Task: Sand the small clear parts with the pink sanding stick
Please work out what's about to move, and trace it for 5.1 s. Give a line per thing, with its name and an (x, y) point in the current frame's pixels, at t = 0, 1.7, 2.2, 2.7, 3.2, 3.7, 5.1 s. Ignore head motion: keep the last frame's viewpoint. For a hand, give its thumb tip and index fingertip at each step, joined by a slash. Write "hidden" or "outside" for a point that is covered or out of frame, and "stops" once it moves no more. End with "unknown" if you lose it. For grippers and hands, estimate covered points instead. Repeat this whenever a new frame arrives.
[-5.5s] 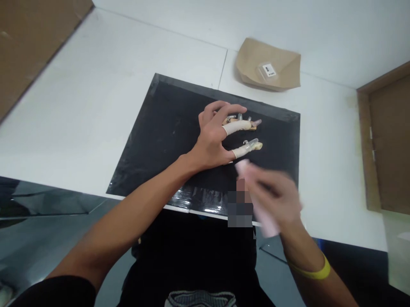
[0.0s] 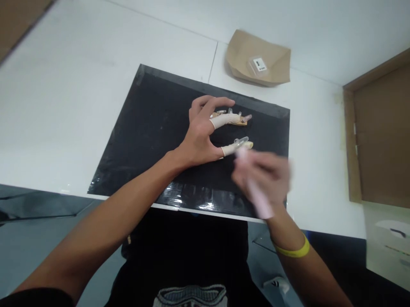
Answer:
pink sanding stick: (254, 183) (263, 176) (272, 146) (278, 136) (276, 132) (281, 130) (286, 94)
clear nail tip on small gold holder: (243, 142) (241, 137) (226, 122) (223, 120) (214, 110) (205, 95) (204, 71)
left hand: (244, 143)/(242, 120) (241, 141)/(236, 97) (222, 122)/(220, 105) (218, 120)/(220, 113) (210, 107)/(205, 101) (200, 98)/(194, 94) (204, 71)/(198, 64)
right hand: (247, 156)/(248, 160) (241, 159)/(241, 161) (255, 137)/(259, 127) (262, 128)/(263, 123) (266, 127)/(275, 114) (272, 128)/(272, 120) (275, 94)/(281, 94)

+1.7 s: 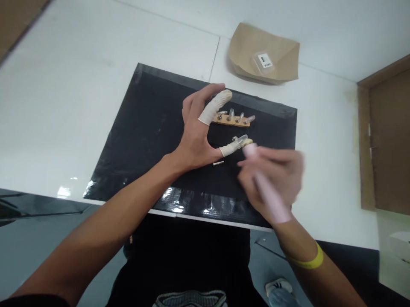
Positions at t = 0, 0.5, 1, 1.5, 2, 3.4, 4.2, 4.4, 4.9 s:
pink sanding stick: (266, 183) (276, 150) (282, 138) (281, 134) (286, 131) (292, 93) (289, 89) (289, 89) (286, 90)
clear nail tip on small gold holder: (242, 141) (226, 124) (223, 122) (213, 111) (205, 95) (203, 70) (188, 60) (189, 60) (192, 67)
left hand: (243, 144)/(236, 98) (222, 124)/(220, 106) (218, 122)/(219, 115) (210, 108)/(204, 102) (199, 98)/(193, 94) (202, 69)/(196, 62) (186, 56)/(180, 54) (187, 58)/(180, 56) (190, 64)/(182, 59)
right hand: (242, 164)/(242, 166) (258, 139)/(261, 130) (265, 129)/(267, 124) (270, 128)/(280, 114) (276, 130)/(276, 120) (280, 93)/(287, 92) (280, 85)/(279, 92) (278, 86)/(278, 92) (274, 88)/(276, 92)

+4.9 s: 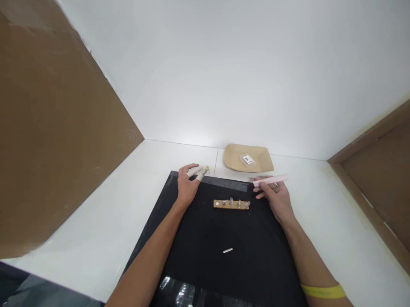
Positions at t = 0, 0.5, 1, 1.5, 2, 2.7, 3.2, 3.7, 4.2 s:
pink sanding stick: (270, 180) (269, 181) (262, 178) (257, 179) (256, 179) (265, 182) (272, 189) (263, 180) (264, 183)
right hand: (259, 181)/(265, 179) (258, 182)/(264, 179) (254, 184)/(256, 179) (253, 184)/(252, 180) (255, 183)/(258, 171) (267, 184)/(261, 178) (273, 180)/(264, 174) (273, 182)/(254, 181) (264, 183)/(253, 184)

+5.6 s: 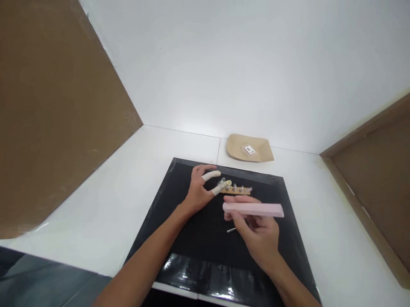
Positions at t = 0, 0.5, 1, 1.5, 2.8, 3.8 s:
pink sanding stick: (253, 209) (262, 219) (251, 241) (245, 243) (248, 250) (232, 254)
clear nail tip on small gold holder: (225, 183) (231, 191) (234, 196) stops
left hand: (221, 182)/(219, 175) (227, 191)/(226, 179) (230, 196)/(225, 178) stops
right hand: (231, 209)/(234, 198) (239, 212)/(240, 205) (241, 213)/(244, 208) (250, 211)/(246, 208) (241, 220)/(240, 221) (234, 220)/(235, 211)

